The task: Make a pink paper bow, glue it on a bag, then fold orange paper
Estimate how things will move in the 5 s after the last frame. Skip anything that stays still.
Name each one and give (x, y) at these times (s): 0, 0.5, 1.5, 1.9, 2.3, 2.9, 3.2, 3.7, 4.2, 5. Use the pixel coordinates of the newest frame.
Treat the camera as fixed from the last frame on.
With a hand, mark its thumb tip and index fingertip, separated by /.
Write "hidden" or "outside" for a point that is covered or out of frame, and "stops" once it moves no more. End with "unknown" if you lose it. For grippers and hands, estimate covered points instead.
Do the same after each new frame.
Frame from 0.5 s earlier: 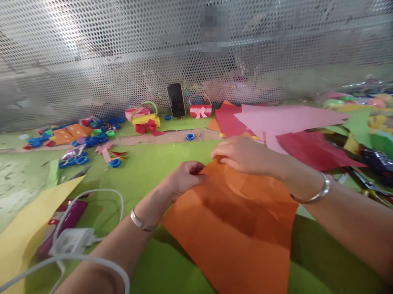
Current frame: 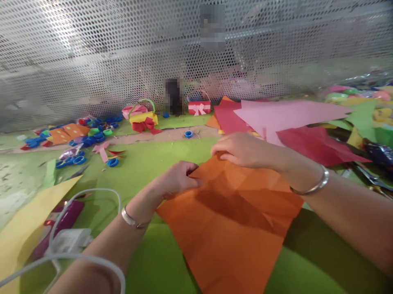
orange paper sheet: (232, 212) (228, 213) (253, 216) (256, 220) (257, 222) (256, 220) (259, 223) (261, 217) (260, 213) (257, 211)
left hand: (203, 184)/(199, 183) (200, 184)/(203, 178) (220, 185)/(209, 184) (230, 183)/(212, 185) (216, 188)/(219, 192) (214, 194)/(217, 186) (217, 206)/(211, 203) (224, 236)/(214, 226) (218, 270)/outside (236, 205)/(232, 184)
right hand: (223, 155)/(217, 160) (220, 147)/(210, 147) (230, 180)/(216, 182) (229, 182)/(214, 182) (230, 182)/(233, 190) (234, 175)/(233, 181) (235, 177)/(221, 179) (228, 150)/(215, 150) (232, 150)/(215, 151) (273, 154)/(280, 165)

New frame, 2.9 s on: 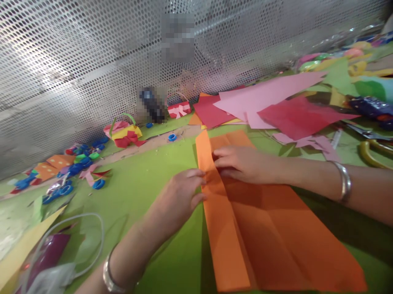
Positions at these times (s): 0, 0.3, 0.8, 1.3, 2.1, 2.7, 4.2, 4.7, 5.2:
orange paper sheet: (253, 212) (255, 215) (258, 208) (254, 203) (250, 201) (244, 208) (241, 208) (254, 211) (264, 205)
left hand: (204, 194)/(207, 184) (209, 207)/(203, 204) (221, 239)/(210, 230) (217, 283)/outside (227, 200)/(220, 178) (236, 205)/(231, 171) unknown
right hand: (222, 169)/(222, 175) (220, 170)/(207, 176) (213, 145)/(201, 147) (217, 143)/(200, 149) (255, 136)/(266, 146) (244, 183)/(247, 184) (272, 223)/(256, 202) (237, 178)/(237, 166) (252, 161)/(266, 155)

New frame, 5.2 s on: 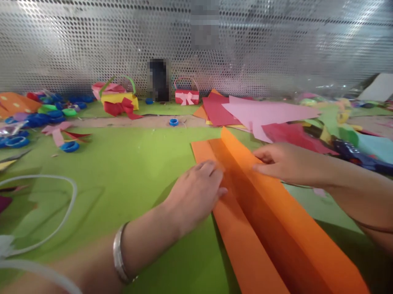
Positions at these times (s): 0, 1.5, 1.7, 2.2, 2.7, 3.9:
orange paper sheet: (255, 208) (263, 215) (265, 217) (267, 216) (256, 212) (240, 185)
left hand: (222, 189)/(219, 183) (243, 189)/(230, 180) (241, 187)/(235, 178) (251, 181)/(232, 179) (238, 168)/(243, 157) (230, 168)/(233, 159)
right hand: (252, 166)/(269, 163) (259, 171)/(273, 174) (260, 169)/(273, 172) (257, 175)/(262, 184) (256, 169)/(268, 175) (245, 157)/(245, 159)

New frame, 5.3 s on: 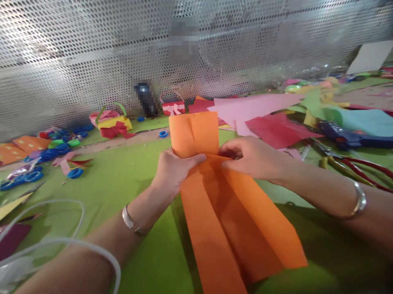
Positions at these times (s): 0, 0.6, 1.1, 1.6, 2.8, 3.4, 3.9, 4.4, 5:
orange paper sheet: (224, 204) (231, 205) (237, 207) (226, 204) (221, 177) (230, 181) (220, 191) (220, 187) (214, 182)
left hand: (211, 155)/(197, 150) (217, 162)/(207, 156) (225, 175)/(223, 180) (229, 182)/(222, 189) unknown
right hand: (224, 164)/(216, 163) (227, 165)/(221, 167) (238, 167)/(237, 169) (236, 161)/(240, 164) (234, 161)/(236, 167) (226, 148)/(231, 153) (226, 161)/(229, 163) (230, 157)/(228, 159) (232, 154)/(233, 157)

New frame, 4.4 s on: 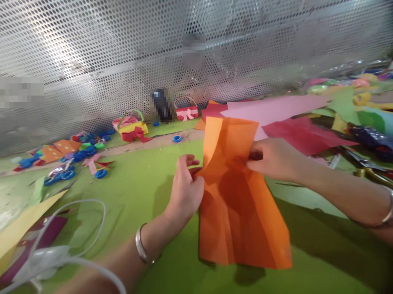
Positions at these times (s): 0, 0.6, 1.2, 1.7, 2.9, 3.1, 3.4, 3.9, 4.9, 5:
orange paper sheet: (236, 194) (230, 189) (239, 195) (239, 199) (239, 205) (235, 204) (235, 205) (241, 207) (243, 217) (245, 218)
left hand: (199, 179)/(196, 158) (200, 172)/(203, 162) (209, 169)/(204, 164) (213, 161)/(210, 168) (227, 181)/(212, 169) (218, 175)/(210, 171) (212, 160)/(210, 168) (218, 175)/(212, 168) (218, 174)/(217, 180) (216, 175)/(215, 179)
right hand: (247, 163)/(244, 165) (249, 160)/(250, 164) (251, 159)/(242, 161) (249, 160)/(251, 165) (243, 168)/(248, 169) (244, 167)/(250, 171) (244, 168)/(244, 170) (245, 166)/(255, 172) (237, 172)/(238, 172) (234, 173)/(240, 174)

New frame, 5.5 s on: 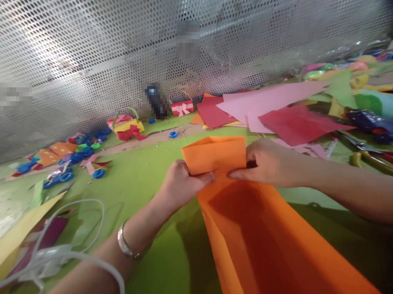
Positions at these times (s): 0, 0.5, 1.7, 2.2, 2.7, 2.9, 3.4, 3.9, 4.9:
orange paper sheet: (249, 216) (254, 217) hidden (261, 193) (264, 201) (257, 203) (255, 209) (258, 211) (264, 209)

